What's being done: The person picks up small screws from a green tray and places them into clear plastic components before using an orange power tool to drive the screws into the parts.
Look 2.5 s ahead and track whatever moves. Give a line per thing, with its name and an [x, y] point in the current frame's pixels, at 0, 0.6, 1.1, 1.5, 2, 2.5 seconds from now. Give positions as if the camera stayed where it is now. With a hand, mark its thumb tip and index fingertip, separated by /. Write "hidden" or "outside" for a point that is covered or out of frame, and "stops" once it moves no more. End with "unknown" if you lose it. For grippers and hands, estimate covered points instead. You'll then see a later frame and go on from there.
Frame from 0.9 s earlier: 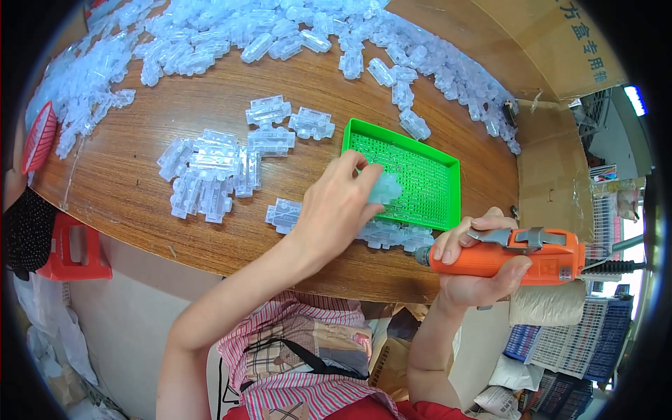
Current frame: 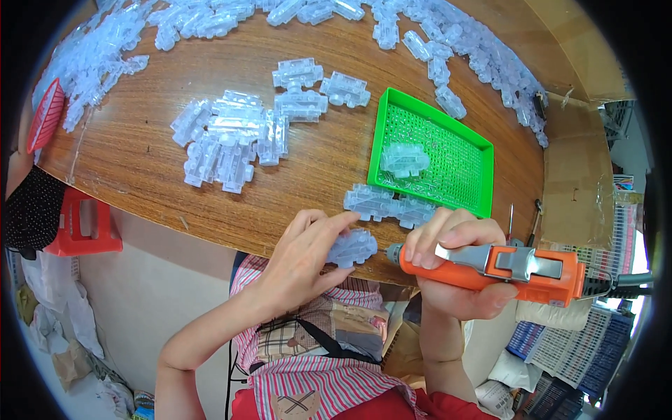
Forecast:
orange electric screwdriver: [491, 270] [468, 281] [467, 297] [448, 317] [440, 297] [458, 302]
left hand: [344, 267]/[355, 214] [348, 266]/[346, 223] [350, 267]/[352, 227] [347, 266]/[350, 228] [350, 266]/[350, 228] [355, 267]/[357, 229]
right hand: [516, 328]/[446, 236] [418, 280]/[422, 260] [450, 339]/[423, 276] [426, 374]/[395, 289] [448, 367]/[381, 277] [433, 359]/[395, 266]

